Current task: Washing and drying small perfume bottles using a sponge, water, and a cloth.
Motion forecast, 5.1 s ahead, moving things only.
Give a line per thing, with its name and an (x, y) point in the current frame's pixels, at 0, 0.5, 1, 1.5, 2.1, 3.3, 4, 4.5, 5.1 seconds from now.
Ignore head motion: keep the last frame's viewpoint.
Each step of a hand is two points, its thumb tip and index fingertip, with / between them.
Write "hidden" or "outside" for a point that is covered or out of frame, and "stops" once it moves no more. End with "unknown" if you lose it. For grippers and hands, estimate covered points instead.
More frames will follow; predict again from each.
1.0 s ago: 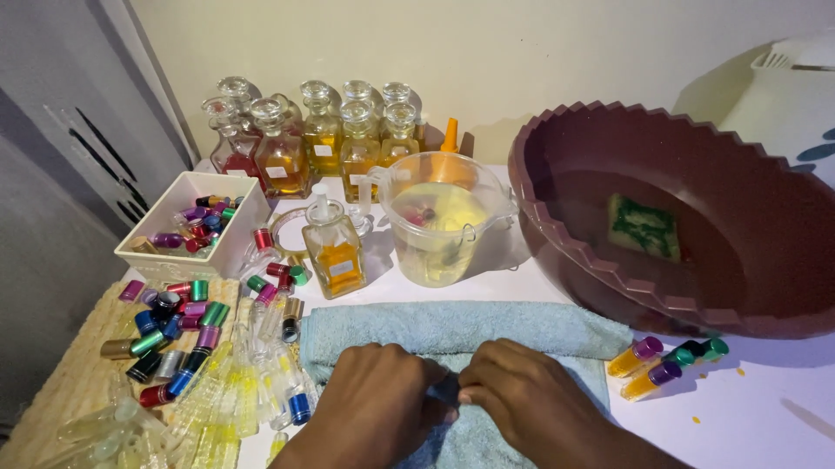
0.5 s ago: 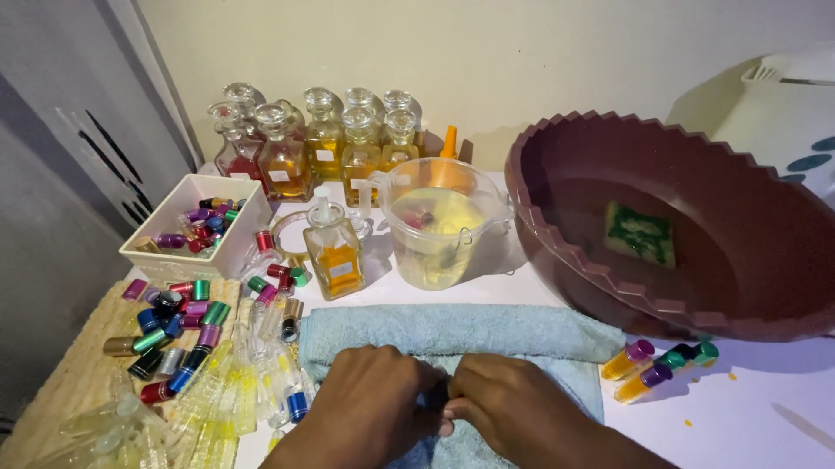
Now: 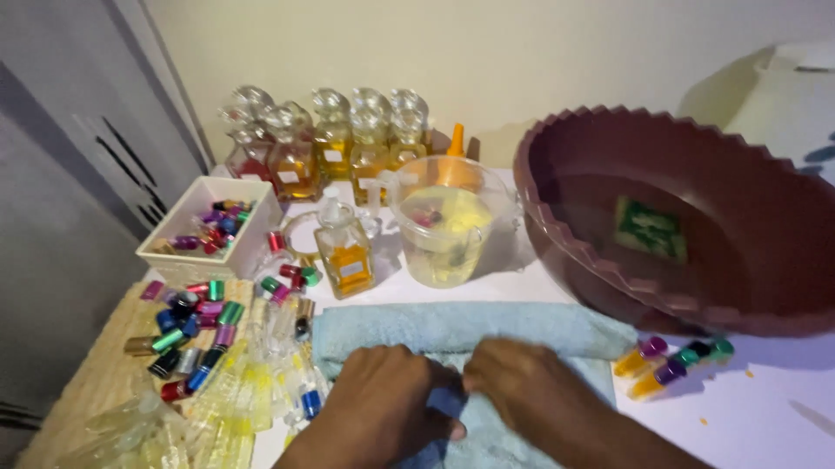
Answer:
light blue cloth: (470, 391) (476, 398) (479, 400) (478, 405) (475, 381) (461, 392) stops
left hand: (457, 431)/(452, 390) (455, 434)/(444, 392) (457, 432)/(455, 391) (466, 420)/(450, 393) (462, 340)/(449, 351) (458, 337)/(423, 367) (454, 343)/(439, 371) (460, 349)/(437, 382) (453, 352)/(456, 380)
right hand: (463, 382)/(474, 380) (476, 375)/(482, 378) (463, 380)/(470, 377) (463, 383)/(473, 388) outside (490, 362)/(464, 338) (493, 347)/(473, 337) (499, 357)/(475, 348) (500, 354)/(488, 362)

